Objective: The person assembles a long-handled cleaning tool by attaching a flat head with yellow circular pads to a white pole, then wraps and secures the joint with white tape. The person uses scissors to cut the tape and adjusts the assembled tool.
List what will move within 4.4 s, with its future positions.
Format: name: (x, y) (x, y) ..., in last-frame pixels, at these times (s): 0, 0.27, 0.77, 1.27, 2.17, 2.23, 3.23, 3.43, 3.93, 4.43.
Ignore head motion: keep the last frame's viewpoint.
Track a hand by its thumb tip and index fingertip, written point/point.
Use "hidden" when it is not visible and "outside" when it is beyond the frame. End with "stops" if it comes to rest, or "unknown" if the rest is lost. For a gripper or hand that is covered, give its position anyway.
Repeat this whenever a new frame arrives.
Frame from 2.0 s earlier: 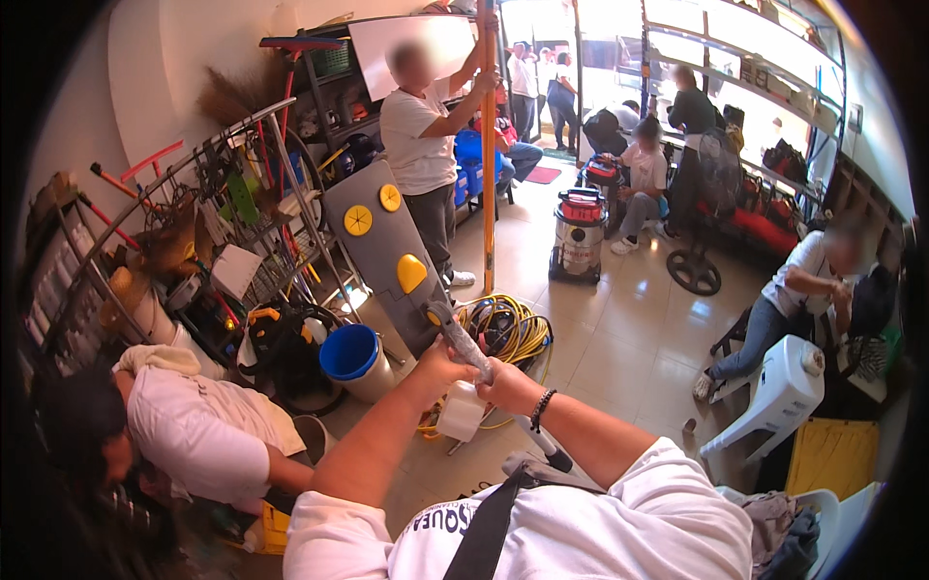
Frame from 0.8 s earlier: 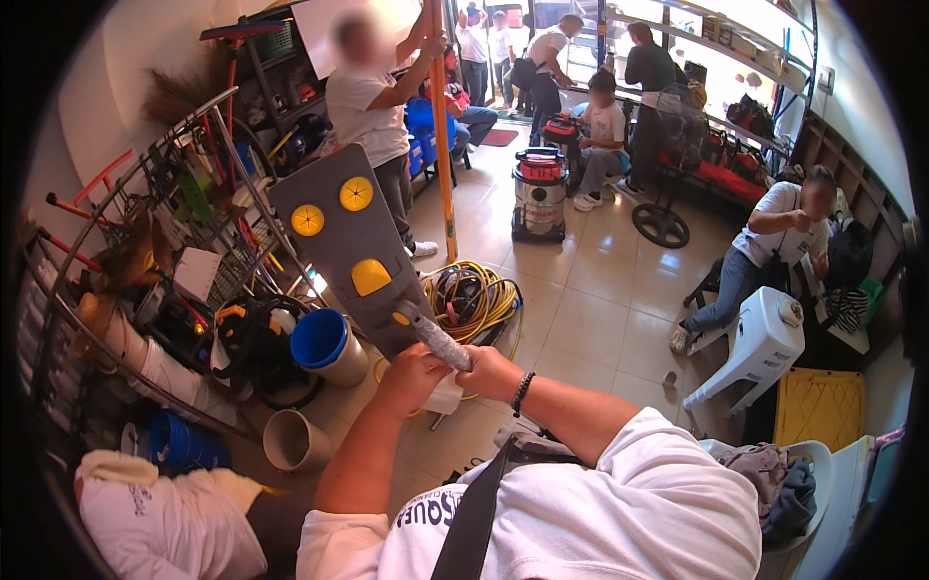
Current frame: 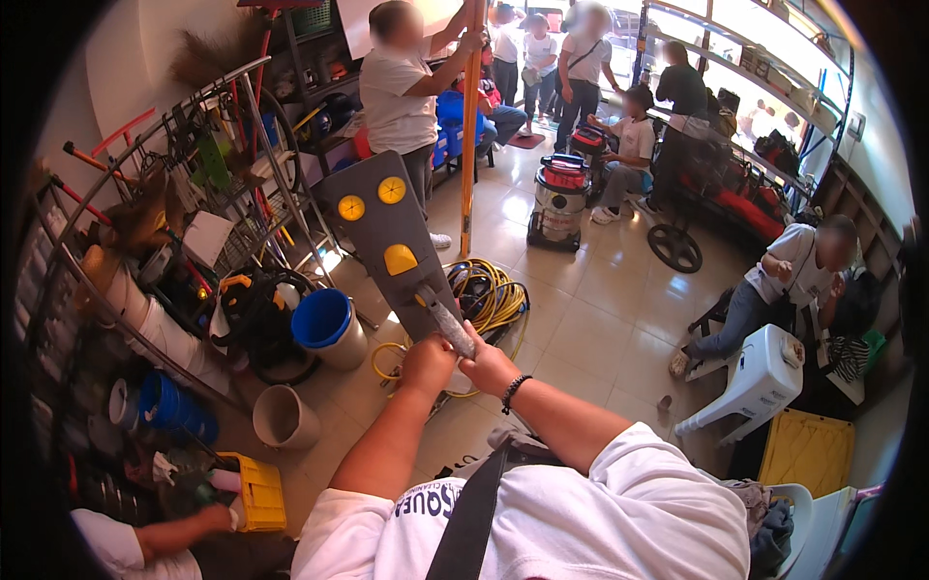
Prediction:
flat mop with gray head, yellow pads and white pole: (444, 322) (437, 325) (417, 356) (416, 359) (418, 349) (424, 349) (490, 301) (529, 284) (587, 271) (578, 294)
roll of whitish tape: (456, 380) (453, 374) (447, 363) (460, 354) (507, 378) (511, 375) (594, 316) (630, 291) (610, 312) (536, 338)
left hand: (451, 352)/(444, 344) (456, 352)/(449, 336) (442, 362)/(431, 352) (442, 371)/(431, 353) (439, 361)/(435, 353) (442, 365)/(442, 352) (519, 318)/(502, 299) (558, 308)/(524, 285) (608, 304)/(591, 295) (584, 316)/(582, 310)
right hand: (463, 364)/(471, 324) (451, 365)/(467, 324) (465, 359)/(456, 363) (464, 361)/(458, 350) (534, 392)/(514, 363) (539, 390)/(517, 362) (612, 329)/(593, 304) (647, 302)/(633, 291) (587, 345)/(579, 325) (602, 402)/(596, 386)

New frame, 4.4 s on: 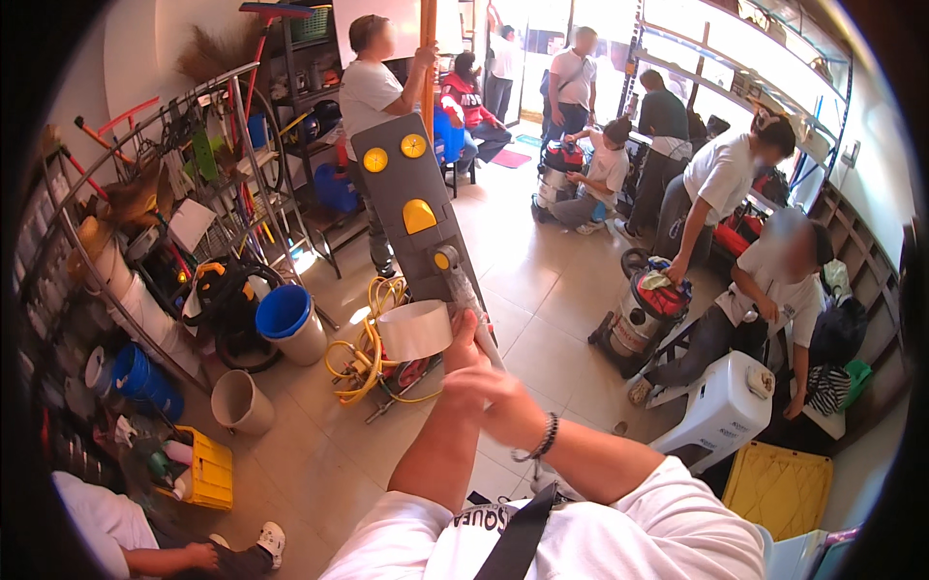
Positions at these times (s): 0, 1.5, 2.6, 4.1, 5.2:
flat mop with gray head, yellow pads and white pole: (462, 290) (621, 31) (744, 175) (585, 197) (596, 78)
roll of whitish tape: (415, 329) outside (654, 63) (645, 169) (530, 113)
left hand: (465, 312)/(469, 307) outside/(653, 32) (670, 123)/(708, 158) (609, 180)/(610, 165) (616, 172)/(627, 110)
right hand: (462, 397)/(453, 379) (690, 20)/(619, 44) (726, 45)/(712, 48) (633, 165)/(655, 151) (526, 85)/(535, 70)

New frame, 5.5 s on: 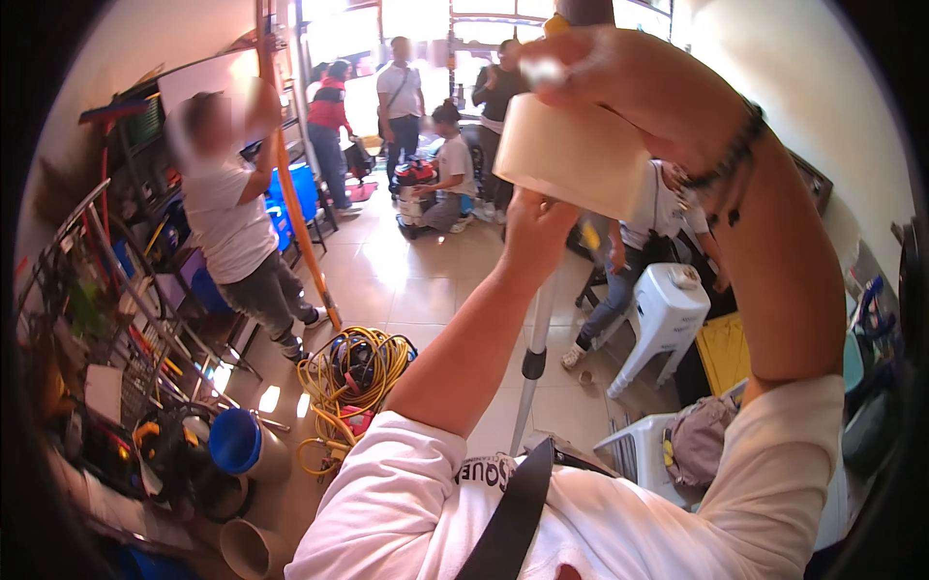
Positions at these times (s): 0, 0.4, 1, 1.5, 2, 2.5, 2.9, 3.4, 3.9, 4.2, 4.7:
flat mop with gray head, yellow pads and white pole: (559, 217) (606, 230) (597, 214) (614, 226) (611, 224) (581, 215) (584, 218) (566, 217) (611, 197) (598, 208) (619, 297)
roll of whitish tape: (572, 155) (533, 186) (538, 192) (557, 201) (564, 210) (533, 204) (548, 203) (588, 206) (640, 199) (656, 218) (670, 314)
left hand: (572, 194)/(571, 175) (597, 204)/(611, 192) (588, 204)/(591, 194) (600, 222)/(600, 217) (568, 254)/(537, 227) (546, 214)/(515, 189) (553, 199)/(527, 165) (582, 221)/(554, 200) (624, 202)/(610, 191) (611, 207)/(598, 202) (631, 296)/(618, 285)
right hand: (546, 91)/(514, 68) (482, 137)/(477, 107) (607, 258)/(625, 219) (599, 243)/(602, 235) (588, 233)/(596, 240) (556, 236)/(566, 224) (577, 235)/(584, 227) (586, 234)/(576, 230) (647, 215)/(648, 203) (667, 237)/(666, 228) (679, 342)/(676, 338)

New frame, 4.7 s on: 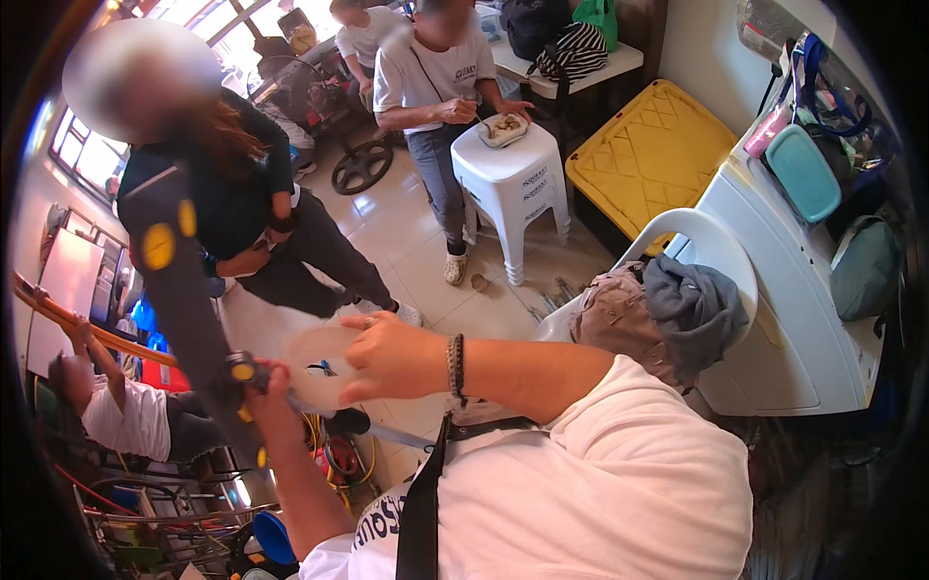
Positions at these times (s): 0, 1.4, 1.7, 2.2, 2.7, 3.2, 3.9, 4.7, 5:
flat mop with gray head, yellow pads and white pole: (264, 383) (470, 293) (447, 276) (466, 232) (436, 238) (405, 279) (445, 286) (292, 470) outside
roll of whitish tape: (322, 367) (516, 297) (499, 280) (531, 263) (508, 255) (469, 293) (532, 314) (358, 473) outside
left hand: (277, 367)/(263, 358) (488, 284)/(482, 280) (465, 266)/(457, 261) (492, 233)/(484, 223) (452, 256)/(443, 237) (413, 286)/(385, 263) (470, 309)/(466, 283) (305, 477)/(275, 461) outside
right hand: (354, 400)/(369, 372) (500, 283)/(503, 279) (498, 268)/(478, 259) (506, 241)/(486, 240) (474, 236)/(460, 238) (425, 255)/(407, 275) (492, 262)/(488, 258) (318, 463)/(316, 472) outside

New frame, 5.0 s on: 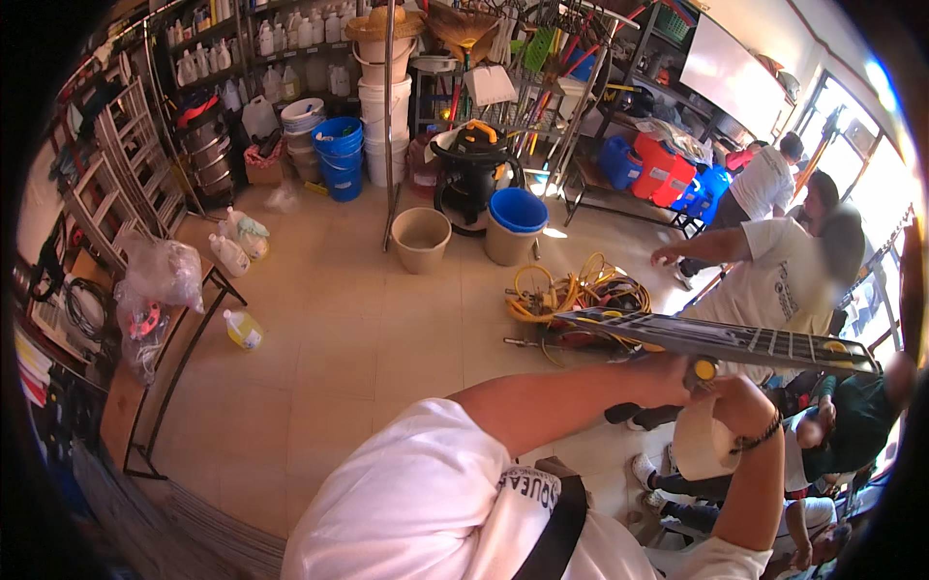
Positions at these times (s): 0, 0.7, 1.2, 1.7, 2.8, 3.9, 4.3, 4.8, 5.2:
flat mop with gray head, yellow pads and white pole: (694, 377) (612, 291) (637, 324) (681, 293) (657, 252) (677, 259) (715, 202) (731, 141) (712, 125)
roll of whitish tape: (705, 439) (617, 348) (656, 369) (694, 325) (666, 265) (684, 265) (716, 214) (730, 150) (713, 135)
left hand: (694, 397)/(699, 368) (612, 304)/(609, 279) (642, 339)/(645, 327) (692, 302)/(686, 301) (663, 255)/(661, 258) (680, 256)/(679, 259) (715, 197)/(715, 201) (735, 132)/(733, 135) (715, 120)/(713, 122)
right hand: (708, 411)/(693, 401) (618, 323)/(608, 314) (664, 353)/(659, 342) (709, 364)/(700, 364) (721, 426)/(719, 433) (805, 307)/(804, 308) (808, 298)/(808, 299) (781, 256)/(781, 256) (761, 217)/(760, 216)

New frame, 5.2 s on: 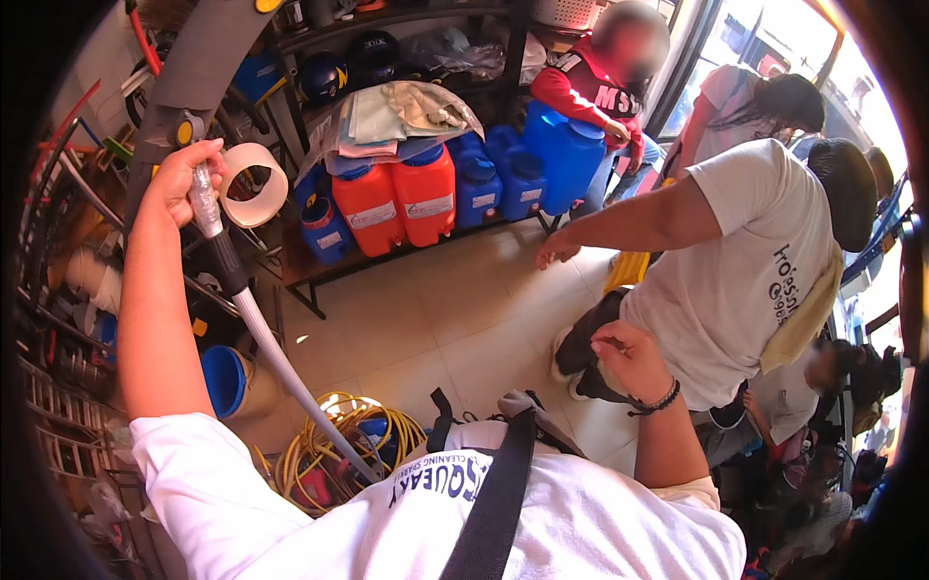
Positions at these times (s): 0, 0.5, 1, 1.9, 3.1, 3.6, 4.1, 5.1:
flat mop with gray head, yellow pads and white pole: (200, 186) (244, 97) (265, 71) (362, 41) (329, 86) (337, 104) (354, 96) (388, 79)
roll of whitish tape: (250, 184) (282, 102) (296, 75) (380, 68) (350, 92) (360, 100) (380, 88) (420, 79)
left hand: (218, 138)/(214, 155) (261, 67)/(255, 80) (274, 55)/(272, 64) (367, 45)/(360, 49) (347, 86)/(341, 94) (353, 95)/(348, 99) (369, 84)/(364, 87) (398, 68)/(395, 70)
right hand: (598, 348)/(598, 343) (566, 175)/(565, 174) (500, 115)/(500, 119) (519, 41)/(519, 47) unknown

